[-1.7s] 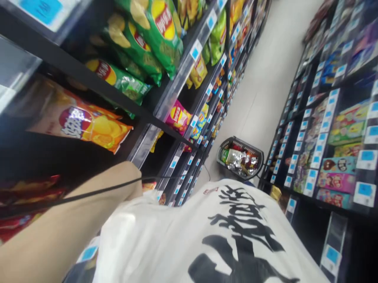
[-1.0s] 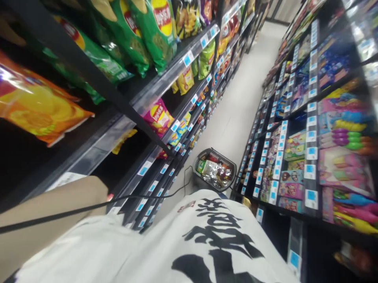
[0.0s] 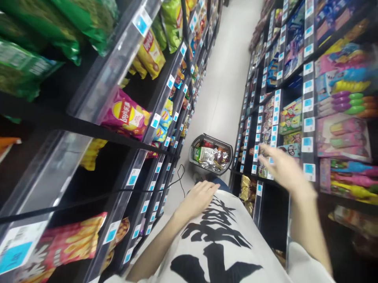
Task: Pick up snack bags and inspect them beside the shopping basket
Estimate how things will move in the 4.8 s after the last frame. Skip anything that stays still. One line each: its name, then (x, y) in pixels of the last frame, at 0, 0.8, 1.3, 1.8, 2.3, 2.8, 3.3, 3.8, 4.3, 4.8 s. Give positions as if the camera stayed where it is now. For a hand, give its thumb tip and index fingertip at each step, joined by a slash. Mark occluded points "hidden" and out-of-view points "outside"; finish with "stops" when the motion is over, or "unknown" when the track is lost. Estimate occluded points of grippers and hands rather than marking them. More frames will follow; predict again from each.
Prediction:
red and yellow snack bag: hidden hidden hidden hidden hidden hidden (223, 145) (219, 149) (228, 136) (238, 125)
left hand: (207, 198)/(214, 197) (232, 190)/(230, 191) (224, 184)/(224, 182) (213, 168)/(213, 166) (212, 166)/(213, 163) (220, 157)/(219, 156) (225, 172)/(227, 172) (222, 179)/(224, 180) (225, 175)/(227, 174) (234, 125)/(231, 127)
right hand: (255, 167)/(255, 157) (250, 174)/(248, 172) (242, 181)/(240, 181) unknown

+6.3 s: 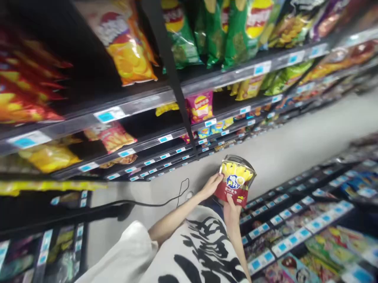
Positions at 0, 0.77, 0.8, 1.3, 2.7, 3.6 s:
red and yellow snack bag: (234, 182) (243, 218) (241, 219) (184, 226) (180, 208) (179, 207)
left hand: (222, 175)/(225, 174) (213, 219)/(222, 210) (211, 221)/(220, 212) (175, 251)/(194, 210) (178, 229)/(186, 194) (176, 229)/(180, 188)
right hand: (227, 193)/(239, 185) (231, 222)/(235, 214) (229, 223)/(233, 215) (185, 233)/(200, 227) (192, 219)/(202, 207) (200, 217)/(201, 202)

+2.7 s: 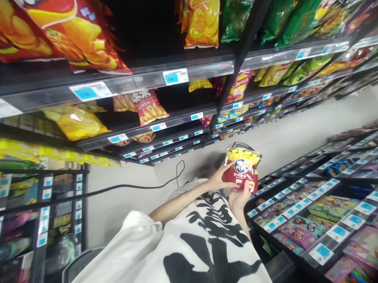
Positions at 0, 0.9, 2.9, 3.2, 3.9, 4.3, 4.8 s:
red and yellow snack bag: (242, 169) (237, 169) (249, 182) (238, 171) (225, 164) (224, 175) (215, 185)
left hand: (237, 188)/(236, 162) (234, 188)/(228, 158) (236, 202)/(243, 198) (230, 180)/(229, 168) (213, 162)/(213, 157) (213, 173)/(215, 168) (207, 181)/(211, 171)

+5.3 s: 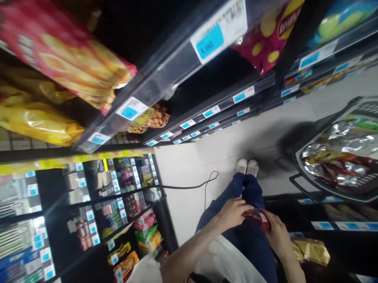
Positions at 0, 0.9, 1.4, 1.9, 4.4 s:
red and yellow snack bag: (258, 218) (268, 170) (217, 80) hidden hidden
left hand: (247, 214)/(254, 210) (257, 169)/(263, 166) (211, 87)/(203, 73) unknown

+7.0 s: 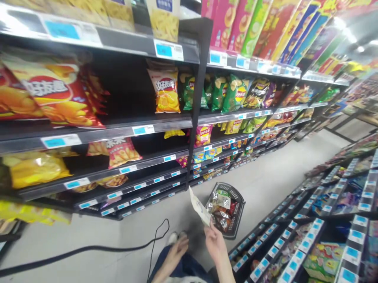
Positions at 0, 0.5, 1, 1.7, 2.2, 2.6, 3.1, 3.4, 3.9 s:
white and yellow snack bag: (200, 208) (183, 220) (192, 226) (207, 220) (202, 217) (200, 217) stops
left hand: (187, 246)/(189, 236) (182, 231)/(182, 205) (188, 236)/(182, 219) (188, 225)/(192, 228) (184, 233)/(186, 240) (183, 232)/(187, 237) (179, 231)/(183, 237) (181, 231)/(184, 237) (181, 230)/(186, 230)
right hand: (210, 224)/(211, 219) (200, 233)/(199, 227) (200, 245)/(196, 234) (205, 253)/(210, 230) (212, 242)/(211, 221) (210, 242)/(209, 219) (208, 242)/(208, 220) (209, 240)/(210, 218) (212, 237)/(209, 218)

